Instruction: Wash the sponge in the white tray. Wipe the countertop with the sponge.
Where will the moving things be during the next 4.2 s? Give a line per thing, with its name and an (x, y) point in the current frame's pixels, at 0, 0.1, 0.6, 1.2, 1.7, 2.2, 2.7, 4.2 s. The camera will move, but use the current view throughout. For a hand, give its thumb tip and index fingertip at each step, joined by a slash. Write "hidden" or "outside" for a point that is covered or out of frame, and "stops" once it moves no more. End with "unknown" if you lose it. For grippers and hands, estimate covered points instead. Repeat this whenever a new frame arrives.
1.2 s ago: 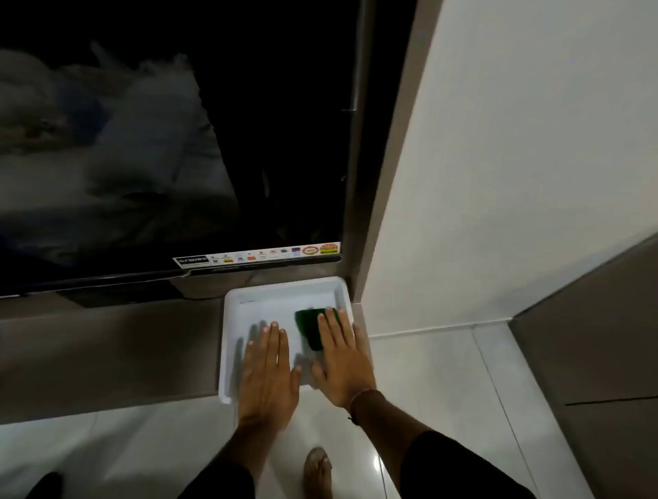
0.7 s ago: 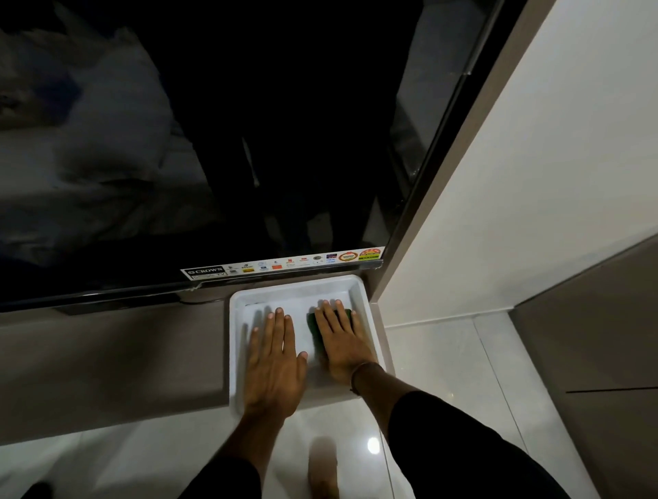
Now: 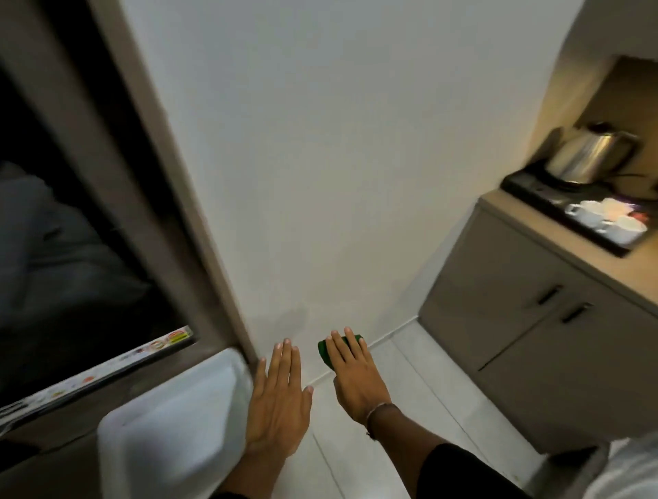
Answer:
green sponge: (338, 351) (382, 342) (636, 330) outside outside outside outside outside
left hand: (311, 380)/(292, 350) (363, 367)/(342, 333) (600, 333)/(582, 298) outside outside stops
right hand: (343, 370)/(334, 332) (391, 359)/(387, 321) (630, 342)/(638, 309) outside outside outside outside outside

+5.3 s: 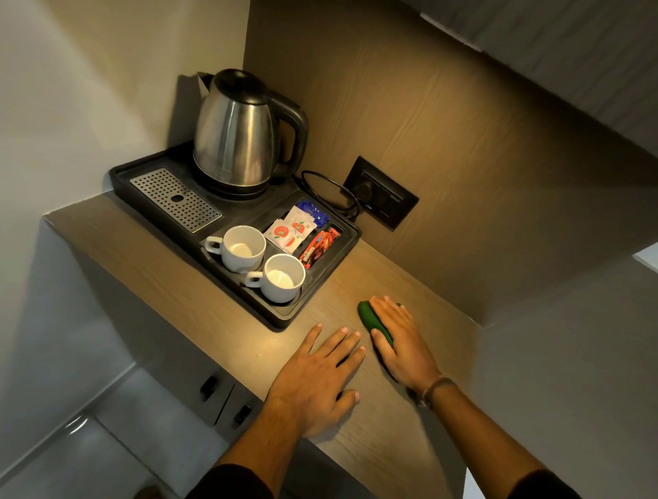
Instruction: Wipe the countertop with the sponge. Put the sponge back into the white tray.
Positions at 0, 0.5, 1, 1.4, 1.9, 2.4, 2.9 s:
green sponge: (379, 322) (386, 308) (416, 336) (416, 379) (376, 412) outside hidden
left hand: (362, 388)/(365, 342) (361, 387)/(365, 343) (361, 388)/(366, 343) (359, 390)/(364, 344) (327, 419)/(327, 354) outside unknown
right hand: (378, 323)/(376, 296) (381, 312)/(379, 285) (406, 340)/(410, 314) (400, 383)/(412, 350) (361, 423)/(375, 377) outside unknown

